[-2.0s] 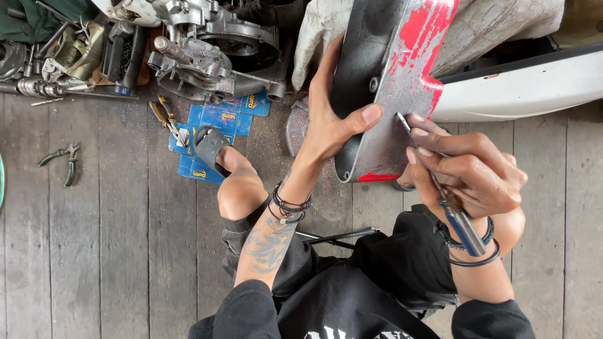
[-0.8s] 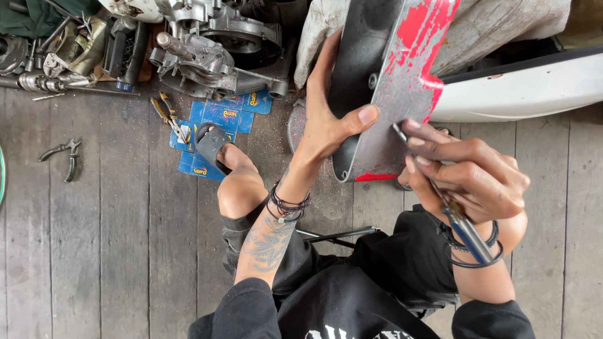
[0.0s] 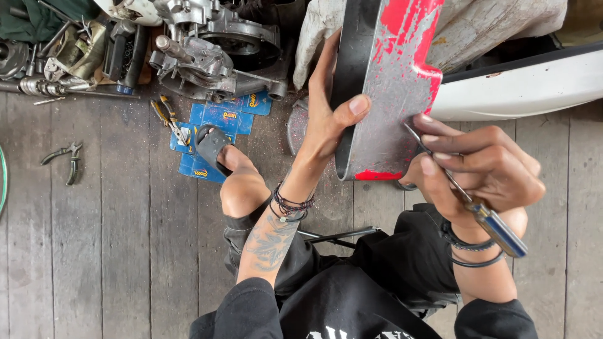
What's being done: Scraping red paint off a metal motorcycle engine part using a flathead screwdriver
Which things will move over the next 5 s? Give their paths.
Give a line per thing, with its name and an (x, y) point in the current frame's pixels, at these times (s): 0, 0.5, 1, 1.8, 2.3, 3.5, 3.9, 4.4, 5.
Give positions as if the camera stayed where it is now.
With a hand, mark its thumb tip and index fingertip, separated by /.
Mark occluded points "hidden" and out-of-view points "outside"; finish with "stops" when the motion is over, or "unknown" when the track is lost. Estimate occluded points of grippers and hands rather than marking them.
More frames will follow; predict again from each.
metal engine housing with red paint: (391, 71) (376, 70) (353, 71) (328, 69) (423, 113) (438, 109) (433, 101) (427, 101) (416, 97)
blue-handled flathead screwdriver: (468, 199) (458, 213) (461, 207) (446, 143) (547, 121) (494, 212) (485, 220) (475, 212) (471, 191)
left hand: (364, 99)/(347, 28) (346, 86)/(336, 28) (318, 99)/(328, 38) (328, 142)/(308, 91) (299, 76)/(393, 75) (412, 183)/(387, 39) (409, 169)/(372, 37) (411, 152)/(376, 39) (407, 136)/(365, 45)
right hand: (421, 151)/(442, 171) (406, 173)/(429, 189) (434, 168)/(420, 172) (422, 124)/(423, 89) (539, 82)/(525, 52) (454, 172)/(457, 166) (435, 183)/(461, 185) (438, 162)/(462, 189) (437, 136)/(451, 169)

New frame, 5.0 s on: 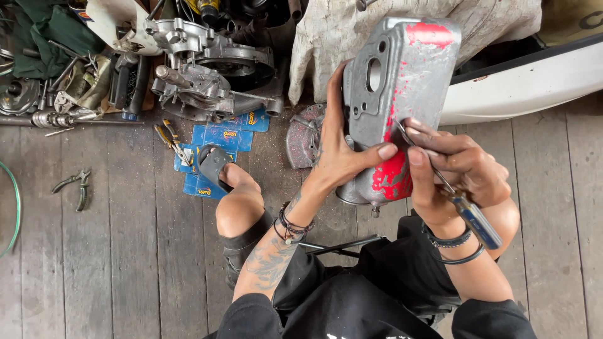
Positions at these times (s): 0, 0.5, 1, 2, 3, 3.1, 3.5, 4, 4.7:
metal engine housing with red paint: (396, 108) (393, 108) (393, 104) (396, 107) (395, 122) (395, 120) (390, 115) (391, 130) (384, 134)
blue-handled flathead screwdriver: (454, 194) (453, 183) (458, 181) (473, 189) (479, 184) (477, 180) (459, 169) (478, 172) (465, 168)
left hand: (390, 146)/(345, 64) (388, 140)/(343, 64) (390, 137)/(343, 63) (380, 140)/(352, 63) (373, 135)/(372, 84) (376, 135)/(371, 84) (374, 130)/(361, 81) (378, 142)/(380, 83) (378, 159)/(370, 91)
right hand: (417, 145)/(434, 174) (414, 136)/(434, 162) (415, 140)/(434, 158) (421, 152)/(448, 169) (419, 154)/(449, 173) (416, 152)/(446, 172) (405, 136)/(427, 158) (415, 148)/(448, 166) (402, 149)/(437, 168)

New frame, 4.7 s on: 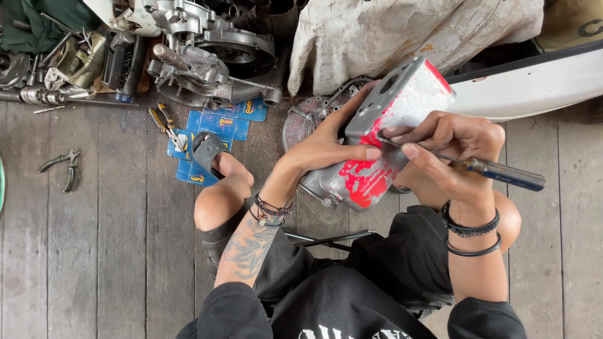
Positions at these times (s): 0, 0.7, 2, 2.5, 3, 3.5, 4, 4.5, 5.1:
metal engine housing with red paint: (384, 127) (387, 125) (384, 111) (386, 105) (393, 108) (395, 112) stops
blue-handled flathead screwdriver: (464, 163) (472, 169) (449, 168) (453, 173) (463, 169) (461, 172) (466, 166) (465, 167) (477, 166)
left hand: (377, 152)/(373, 83) (378, 142)/(375, 84) (381, 146)/(358, 66) (382, 142)/(354, 61) (387, 151)/(358, 64) (386, 152)/(365, 66) (386, 151)/(363, 67) (386, 149)/(359, 66) (392, 152)/(365, 65)
right hand: (402, 142)/(435, 163) (413, 147)/(441, 165) (401, 131)/(425, 154) (404, 134)/(424, 158) (414, 130)/(438, 154) (411, 133)/(435, 157) (413, 129)/(436, 151) (410, 131)/(432, 151) (422, 134)/(442, 152)

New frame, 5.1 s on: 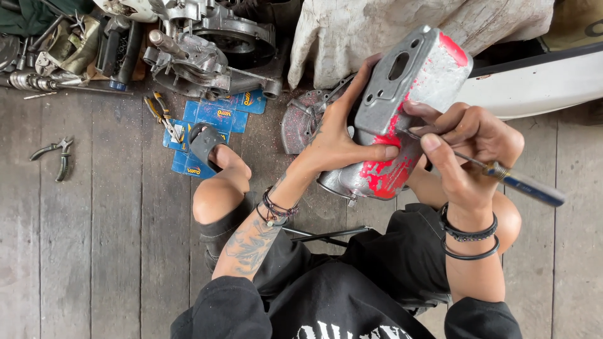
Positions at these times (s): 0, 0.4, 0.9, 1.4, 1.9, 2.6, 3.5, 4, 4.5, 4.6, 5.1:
metal engine housing with red paint: (398, 111) (387, 102) (388, 102) (390, 104) (388, 107) (401, 105) (380, 96) (391, 100) (384, 95) stops
blue-handled flathead screwdriver: (485, 167) (460, 163) (457, 164) (460, 165) (464, 166) (493, 162) (407, 194) (447, 194) (447, 191) stops
left hand: (396, 150)/(372, 58) (386, 142)/(352, 51) (386, 138)/(353, 52) (386, 141)/(356, 54) (385, 145)/(355, 54) (396, 142)/(371, 54) (333, 78)/(351, 67) (358, 108)/(361, 67) (365, 106)/(355, 65) (366, 107)/(350, 56) (364, 110)/(349, 55)
right hand: (429, 132)/(449, 151) (410, 126)/(430, 148) (408, 129)/(427, 151) (411, 128)/(431, 150) (410, 133)/(432, 155) (446, 125)/(457, 139) (383, 153)/(396, 165) (410, 162)/(419, 164) (402, 147)/(422, 172) (402, 148)/(421, 174) (415, 144)/(427, 165)

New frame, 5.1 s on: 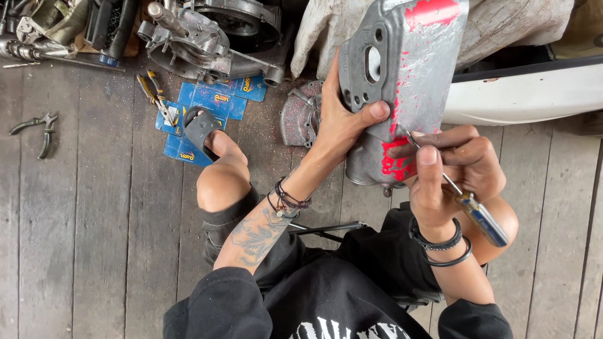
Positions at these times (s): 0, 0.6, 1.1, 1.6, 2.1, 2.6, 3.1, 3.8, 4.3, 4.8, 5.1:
metal engine housing with red paint: (405, 90) (408, 91) (403, 90) (402, 92) (401, 91) (399, 92) (401, 88) (386, 83) (387, 84) (389, 88) (406, 104)
blue-handled flathead screwdriver: (461, 194) (451, 192) (458, 202) (450, 194) (451, 195) (451, 197) (460, 196) (448, 206) (449, 198) (459, 201) (486, 193)
left hand: (383, 106)/(368, 46) (394, 116)/(373, 42) (380, 107)/(367, 49) (384, 103)/(366, 48) (380, 97)/(361, 46) (382, 96)/(359, 46) (386, 99)/(358, 41) (368, 107)/(352, 70) (365, 99)/(359, 70) (362, 85)/(361, 75) (379, 87)/(388, 85)
right hand: (433, 145)/(442, 168) (426, 145)/(442, 174) (433, 155)/(453, 180) (426, 146)/(439, 171) (424, 144)/(440, 171) (425, 145)/(441, 172) (434, 150)/(445, 167) (421, 161)/(441, 190) (417, 149)/(440, 180) (414, 163)/(440, 183) (428, 155)/(457, 175)

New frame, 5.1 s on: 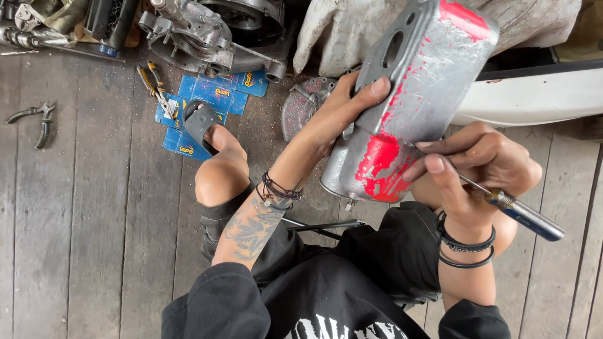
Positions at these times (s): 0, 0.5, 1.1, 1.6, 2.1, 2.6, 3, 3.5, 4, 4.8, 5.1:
blue-handled flathead screwdriver: (489, 193) (481, 183) (485, 187) (478, 186) (475, 185) (471, 188) (479, 188) (475, 191) (470, 193) (465, 191) (470, 188)
left hand: (384, 84)/(392, 83) (394, 92)/(394, 95) (387, 88)/(389, 98) (391, 93)/(388, 94) (393, 95)/(388, 90) (389, 91)/(392, 93) (394, 96)/(393, 91) (396, 99)/(394, 88) (395, 97)/(396, 87) (397, 105)/(393, 94) (398, 105)/(396, 95)
right hand: (432, 154)/(460, 175) (426, 146)/(458, 176) (430, 153)/(458, 175) (425, 149)/(456, 176) (422, 147)/(452, 173) (421, 145)/(448, 173) (422, 153)/(451, 177) (429, 146)/(455, 169) (426, 151)/(451, 175) (423, 149)/(451, 174) (429, 144)/(451, 170)

